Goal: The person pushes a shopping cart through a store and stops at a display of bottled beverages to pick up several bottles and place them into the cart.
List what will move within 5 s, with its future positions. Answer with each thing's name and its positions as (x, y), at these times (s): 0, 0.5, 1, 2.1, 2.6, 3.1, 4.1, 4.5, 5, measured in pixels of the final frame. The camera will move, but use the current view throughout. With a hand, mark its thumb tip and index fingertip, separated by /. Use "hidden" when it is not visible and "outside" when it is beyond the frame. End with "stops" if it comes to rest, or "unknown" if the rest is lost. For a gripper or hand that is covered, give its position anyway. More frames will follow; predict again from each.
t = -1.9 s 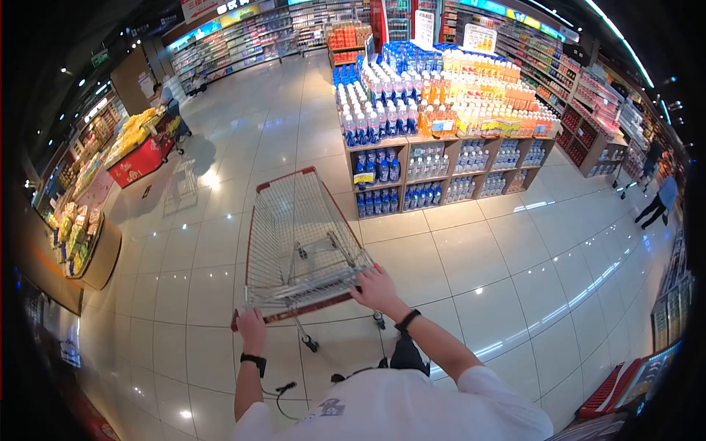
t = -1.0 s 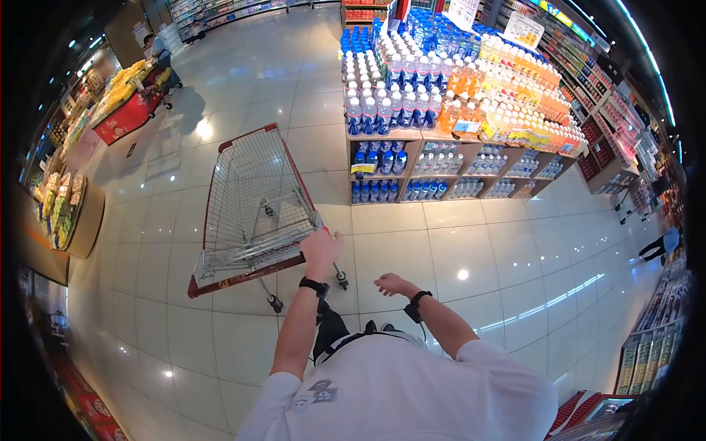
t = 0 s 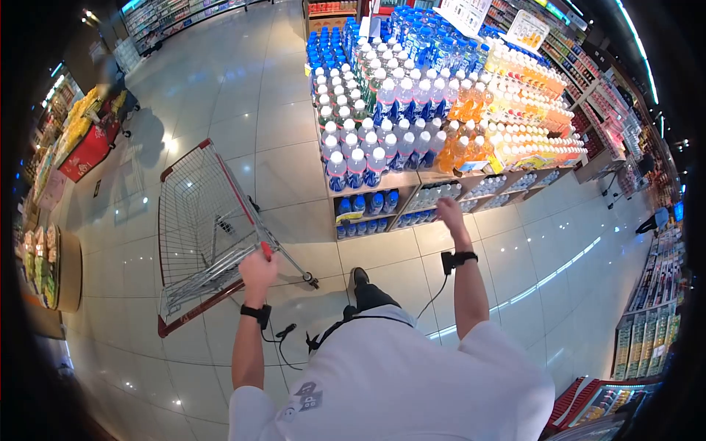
wire shopping cart with red trim: (207, 229) (212, 194) (214, 197) (209, 196) (205, 207) (197, 229) (194, 233) (189, 226) (202, 207)
blue-label drink bottle with white cap: (435, 150) (435, 150) (437, 149) (430, 168) (388, 205) (254, 202) (264, 234) (246, 233) (246, 233)
left hand: (273, 254)/(267, 259) (259, 251)/(253, 253) (270, 265)/(264, 265) (276, 263)/(268, 262) (277, 257)/(270, 262) (279, 253)/(272, 259) (284, 255)/(275, 255) (284, 252)/(274, 253) (285, 249)/(277, 252)
right hand: (435, 202)/(435, 199) (437, 150)/(448, 133) (436, 143)/(441, 134) (437, 162)/(447, 161) (380, 200)/(383, 186) (249, 201)/(249, 185) (255, 239)/(253, 227) (260, 225)/(261, 223) (331, 214)/(330, 210)

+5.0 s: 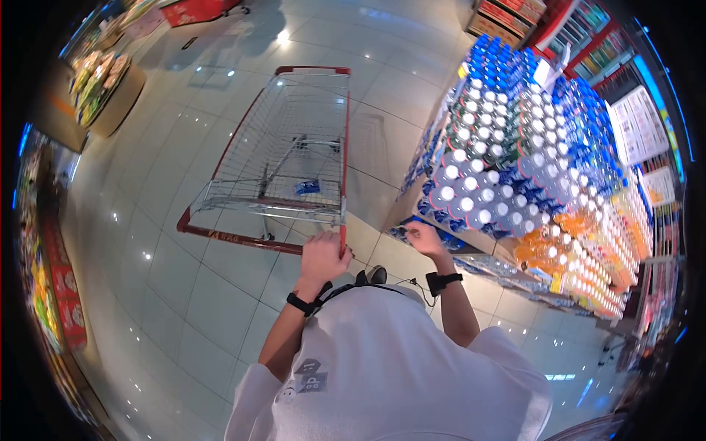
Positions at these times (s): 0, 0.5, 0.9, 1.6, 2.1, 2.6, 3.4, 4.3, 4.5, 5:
wire shopping cart with red trim: (287, 154) (311, 156) (329, 160) (331, 157) (322, 156) (310, 155) (271, 165) (260, 166) (262, 165) (270, 158)
blue-label drink bottle with white cap: (512, 224) (512, 224) (523, 233) (515, 237) (510, 248) (484, 280) (364, 190) (336, 202) (338, 202) (327, 196)
right hand: (406, 235)/(407, 228) (495, 260)/(504, 253) (520, 239)/(540, 227) (516, 237)/(526, 232) (510, 251)/(520, 251) (495, 269)/(505, 269) (374, 189)/(387, 182) (327, 210)/(330, 193) (327, 209)/(331, 193) (339, 206)/(342, 200)

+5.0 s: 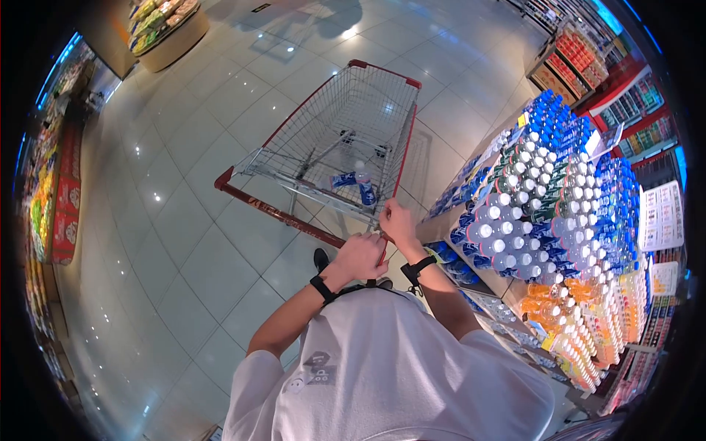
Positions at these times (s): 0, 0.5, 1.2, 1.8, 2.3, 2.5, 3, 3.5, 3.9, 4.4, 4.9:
wire shopping cart with red trim: (336, 146) (366, 146) (393, 161) (390, 158) (390, 158) (387, 158) (384, 154) (368, 150) (348, 150) (329, 149) (329, 149)
blue-label drink bottle with white cap: (528, 274) (528, 274) (528, 274) (523, 269) (518, 280) (517, 286) (508, 303) (544, 300) (504, 210) (379, 191) (381, 207)
right hand: (383, 212)/(388, 207) (429, 289)/(433, 284) (529, 291)/(536, 288) (524, 272)/(534, 263) (520, 281)/(531, 282) (519, 288)/(527, 295) (517, 316)/(511, 320) (563, 319)/(562, 325) (530, 229)/(537, 229) (381, 195)/(391, 187) (373, 211)/(383, 200)

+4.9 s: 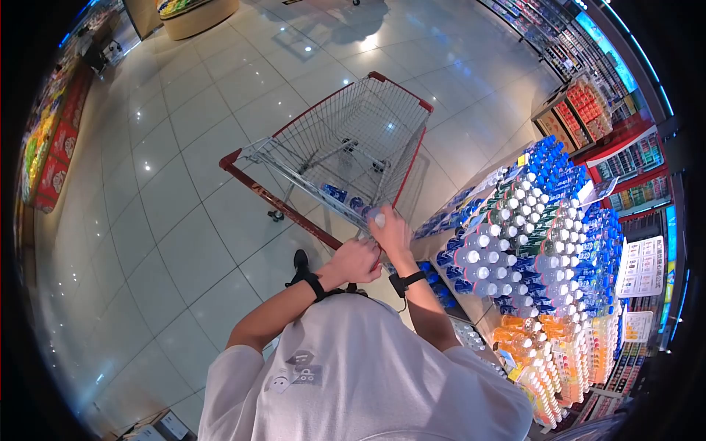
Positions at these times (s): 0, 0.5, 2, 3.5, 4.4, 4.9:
wire shopping cart with red trim: (342, 151) (343, 151) (405, 183) (392, 168) (353, 165) (349, 167)
blue-label drink bottle with white cap: (375, 218) (362, 197) stops
blue-label drink bottle with white cap: hidden hidden (522, 311) (479, 336) (427, 213) (378, 216)
right hand: (370, 220)/(382, 211) (394, 221)/(400, 221) (521, 319)/(540, 313) (493, 337)/(499, 340) (439, 234)/(455, 229) (384, 232)/(391, 221)

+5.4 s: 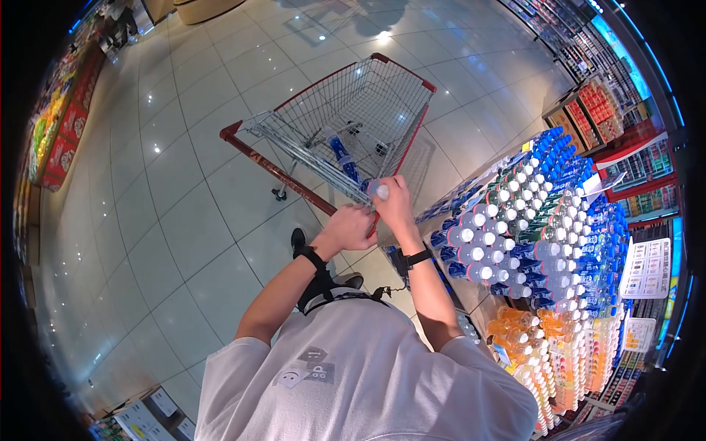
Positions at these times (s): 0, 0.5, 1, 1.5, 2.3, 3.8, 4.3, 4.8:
wire shopping cart with red trim: (340, 132) (342, 131) (364, 129) (389, 135) (392, 139) (377, 134) (358, 131) (351, 126)
blue-label drink bottle with white cap: (376, 190) (344, 162) stops
blue-label drink bottle with white cap: (525, 288) (525, 288) (525, 288) (525, 288) (519, 290) (470, 313) (419, 198) (377, 190)
right hand: (377, 195)/(382, 183) (399, 218)/(404, 213) (432, 262)/(437, 259) (478, 299)/(479, 301) (513, 291)/(528, 284) (490, 305)/(500, 307) (433, 195)/(450, 194) (377, 195)/(389, 187)

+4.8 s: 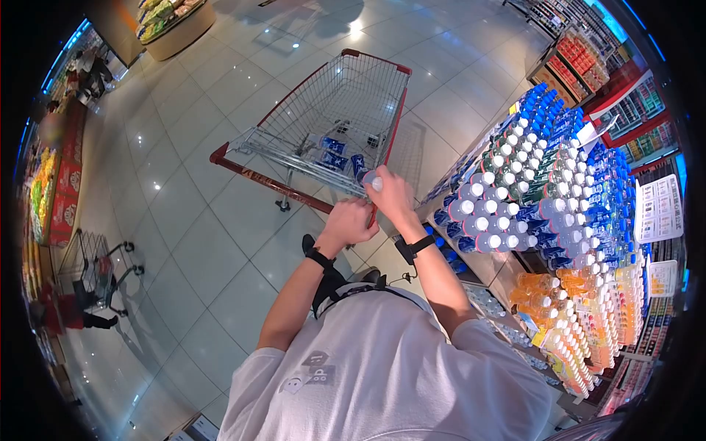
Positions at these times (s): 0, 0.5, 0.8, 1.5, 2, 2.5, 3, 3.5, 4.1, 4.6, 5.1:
wire shopping cart with red trim: (329, 123) (329, 125) (330, 125) (342, 124) (368, 129) (369, 130) (368, 129) (367, 128) (363, 126) (340, 127) (328, 124)
blue-label drink bottle with white cap: (526, 241) (526, 241) (526, 241) (526, 241) (526, 241) (525, 242) (522, 248) (519, 264) (488, 297) (443, 222) (370, 175)
right hand: (368, 184)/(378, 174) (371, 183)/(382, 172) (382, 185)/(393, 174) (434, 248)/(442, 247) (482, 274)/(486, 278) (523, 245)/(534, 233) (521, 249)/(529, 242) (517, 268)/(528, 269) (497, 290)/(506, 290) (442, 215)/(458, 211) (369, 181)/(379, 166)

